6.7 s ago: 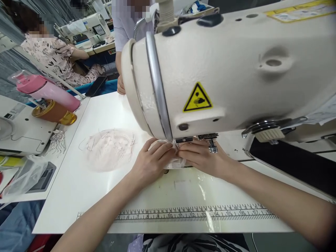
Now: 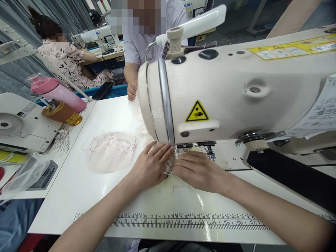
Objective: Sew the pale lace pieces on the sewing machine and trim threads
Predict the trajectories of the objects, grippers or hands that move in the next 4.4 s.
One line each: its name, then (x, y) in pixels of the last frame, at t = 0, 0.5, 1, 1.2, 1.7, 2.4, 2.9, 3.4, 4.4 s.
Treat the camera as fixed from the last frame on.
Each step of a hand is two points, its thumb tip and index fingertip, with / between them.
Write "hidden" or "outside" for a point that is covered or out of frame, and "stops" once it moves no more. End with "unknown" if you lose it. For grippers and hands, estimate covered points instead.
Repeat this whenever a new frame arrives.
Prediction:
pale pink lace piece: (168, 160) (167, 156) (166, 154) (162, 147) (160, 146) (161, 144) (161, 142) (158, 141) (156, 140)
left hand: (166, 167)/(174, 149) (173, 166)/(176, 149) (175, 166)/(179, 152) (172, 163)/(178, 159) (167, 156)/(171, 155) (169, 158)/(175, 148) (172, 160)/(178, 150) (171, 158)/(177, 149) (173, 158)/(175, 149)
right hand: (178, 167)/(178, 172) (182, 161)/(183, 164) (184, 156)/(183, 155) (182, 160)/(181, 160) (181, 159)/(175, 163) (182, 155)/(179, 153) (187, 150)/(181, 151) (187, 153)/(179, 148) (179, 161)/(177, 149)

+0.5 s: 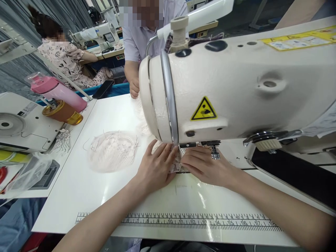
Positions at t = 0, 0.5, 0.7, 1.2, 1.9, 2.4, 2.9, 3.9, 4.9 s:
pale pink lace piece: (169, 155) (168, 153) (163, 147) (162, 145) (162, 143) (163, 141) (159, 140) (158, 139) (157, 135)
left hand: (175, 166)/(178, 148) (178, 165)/(181, 151) (175, 162)/(180, 158) (169, 156)/(174, 154) (171, 157)/(177, 147) (174, 159)/(180, 149) (173, 157)/(179, 149) (176, 157)/(177, 149) (178, 159)/(177, 145)
right hand: (185, 161)/(186, 163) (186, 156)/(186, 155) (185, 159)/(184, 159) (184, 159)/(178, 162) (185, 154)/(181, 153) (190, 150)/(183, 151) (189, 152)/(181, 147) (182, 160)/(180, 149) unknown

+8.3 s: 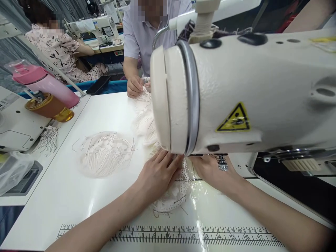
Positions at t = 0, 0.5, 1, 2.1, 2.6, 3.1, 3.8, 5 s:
pale pink lace piece: (171, 183) (171, 183) (180, 189) (179, 167) (169, 162) (166, 160) (168, 159) (162, 154)
left hand: (181, 167)/(183, 154) (181, 167)/(183, 154) (185, 175)/(186, 170) (182, 181)/(179, 180) (173, 175)/(176, 181) (174, 175)/(175, 181) (178, 181)/(179, 177) (167, 172)/(173, 171)

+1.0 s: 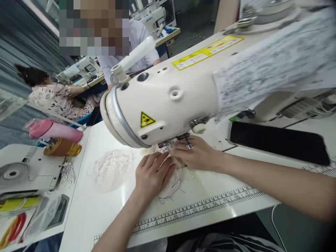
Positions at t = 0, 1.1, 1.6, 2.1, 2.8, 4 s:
pale pink lace piece: (168, 174) (166, 158) (162, 158) (160, 156) (159, 155) (155, 153)
left hand: (174, 163)/(174, 159) (174, 169)/(173, 170) (167, 167)/(170, 171) (167, 167)/(169, 172) (171, 171)/(172, 167) (162, 166)/(167, 164)

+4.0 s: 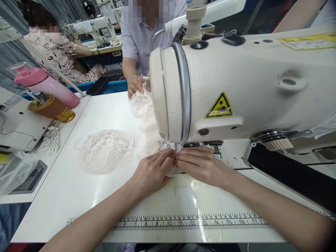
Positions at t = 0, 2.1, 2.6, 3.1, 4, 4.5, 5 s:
pale pink lace piece: (162, 148) (163, 144) (162, 141) (162, 141) (162, 145) (163, 144) (161, 142)
left hand: (167, 166)/(173, 165) (173, 161)/(179, 157) (168, 157)/(174, 157) (167, 160)/(177, 151) (175, 161)/(178, 149) (175, 161)/(179, 148) (170, 162)/(177, 153)
right hand: (183, 162)/(177, 164) (188, 152)/(181, 150) (184, 157)/(175, 155) (185, 157)/(176, 162) (186, 155)/(180, 157) unknown

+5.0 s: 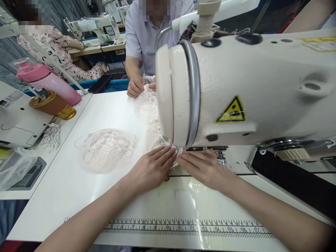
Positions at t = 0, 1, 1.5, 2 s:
left hand: (171, 165)/(178, 155) (175, 162)/(177, 150) stops

